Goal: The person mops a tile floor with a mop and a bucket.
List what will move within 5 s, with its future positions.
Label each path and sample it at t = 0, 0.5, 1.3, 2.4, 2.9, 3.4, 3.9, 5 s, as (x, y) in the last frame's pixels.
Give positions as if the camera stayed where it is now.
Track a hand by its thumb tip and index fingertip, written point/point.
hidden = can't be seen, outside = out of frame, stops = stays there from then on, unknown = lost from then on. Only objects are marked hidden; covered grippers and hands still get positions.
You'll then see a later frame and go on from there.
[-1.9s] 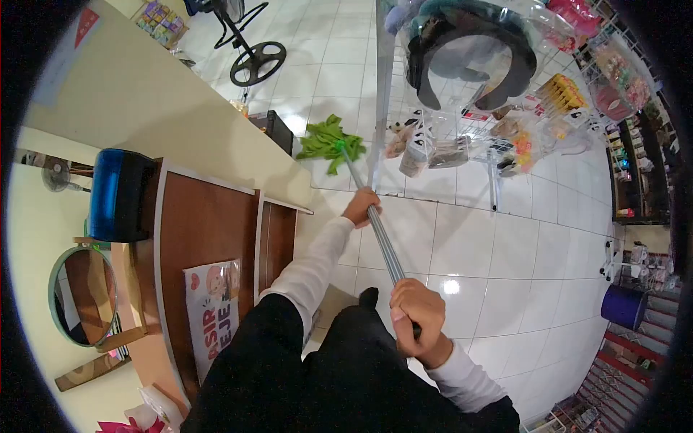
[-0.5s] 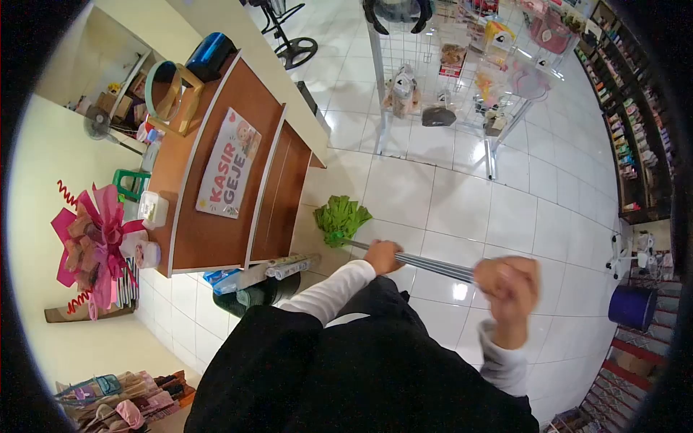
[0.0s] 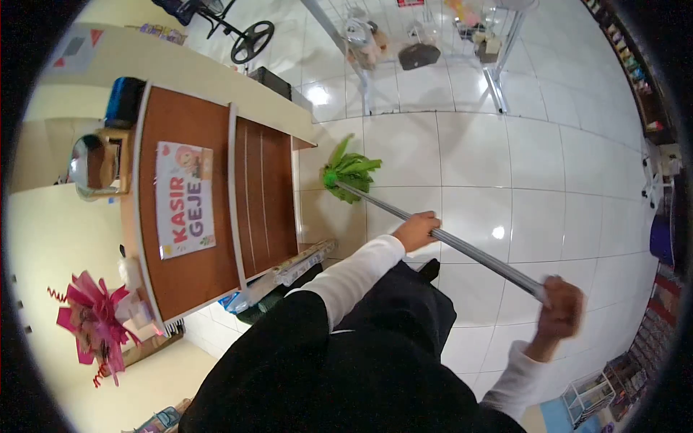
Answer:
green string mop with grey handle: (392, 210) (371, 186) (368, 194) (338, 208) (421, 205) (344, 208) (367, 203) (359, 169)
left hand: (436, 240)/(433, 232) (394, 205)/(393, 202) (393, 215)/(390, 212) (359, 223)/(360, 222) (490, 229)/(486, 229) (379, 223)/(379, 218) (418, 209)/(409, 213) (395, 191)/(392, 187)
right hand: (579, 303)/(564, 313) (495, 215)/(490, 230) (497, 223)/(486, 226) (442, 199)/(441, 211) (618, 245)/(609, 253) (475, 181)/(473, 196) (544, 192)/(537, 209) (508, 195)/(502, 208)

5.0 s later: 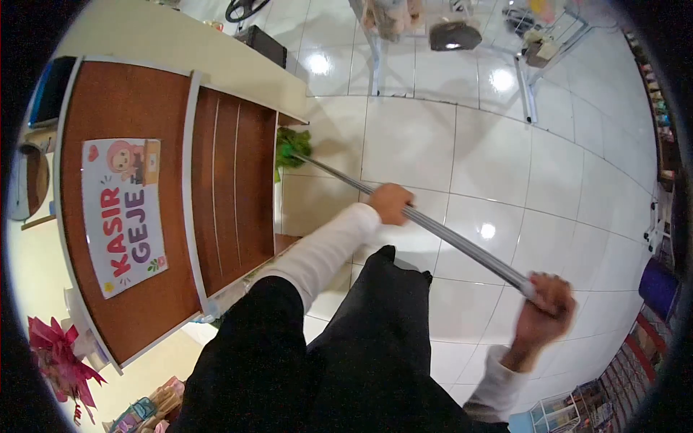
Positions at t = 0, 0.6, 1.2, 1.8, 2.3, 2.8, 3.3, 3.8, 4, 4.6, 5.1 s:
green string mop with grey handle: (364, 188) (348, 143) (299, 299) (275, 139) (288, 211) (317, 229) (430, 223) (350, 205) (407, 250) (418, 247) (326, 208)
left hand: (406, 214)/(402, 208) (410, 182)/(406, 176) (408, 293)/(402, 288) (376, 176)/(367, 172) (373, 218)/(367, 214) (364, 243)/(358, 238) (497, 260)/(492, 257) (398, 230)/(397, 222) (478, 294)/(479, 286) (471, 274)/(462, 270) (350, 225)/(349, 222)
right hand: (570, 294)/(555, 306) (579, 377)/(551, 386) unknown

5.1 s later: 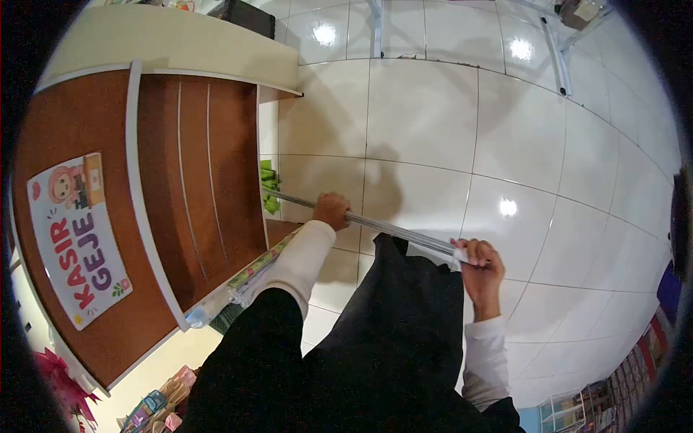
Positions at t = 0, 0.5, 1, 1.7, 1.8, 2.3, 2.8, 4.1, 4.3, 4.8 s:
green string mop with grey handle: (310, 204) (415, 225) (408, 201) (362, 253) (447, 332) hidden outside outside outside outside
left hand: (348, 218)/(346, 214) (477, 269)/(480, 257) (479, 252)/(483, 246) (427, 264)/(417, 256) (504, 327)/(482, 315) (585, 429)/(578, 419) (487, 411)/(479, 398) outside outside outside
right hand: (491, 249)/(487, 264) (627, 367)/(616, 358) (622, 390)/(618, 373) (579, 428)/(566, 421) unknown

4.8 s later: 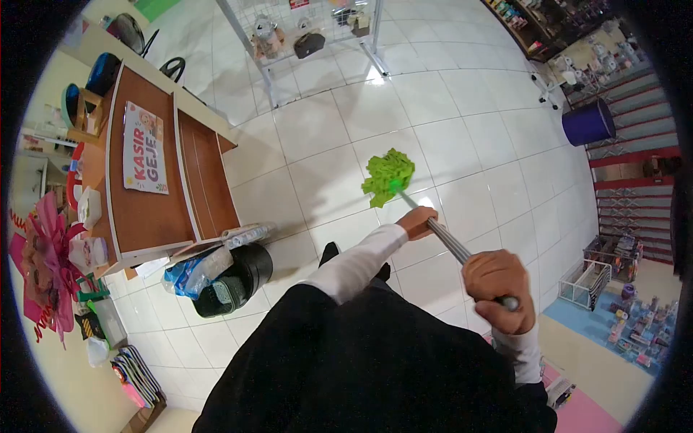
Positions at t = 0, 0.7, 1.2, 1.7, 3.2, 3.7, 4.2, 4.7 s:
green string mop with grey handle: (412, 202) (326, 209) (438, 213) (527, 200) (549, 347) (563, 329) (578, 230) (571, 236)
left hand: (440, 230)/(429, 225) (340, 228)/(337, 226) (425, 242)/(423, 236) (496, 229)/(494, 225) (507, 356)/(510, 351) (525, 344)/(526, 338) (540, 244)/(540, 237) (531, 244)/(532, 241)
right hand: (477, 309)/(498, 297) (418, 273)/(426, 274) (530, 296)/(533, 300) (562, 273)/(565, 277) (560, 394)/(560, 400) (582, 369)/(579, 374) (604, 286)/(599, 293) (592, 296)/(589, 301)

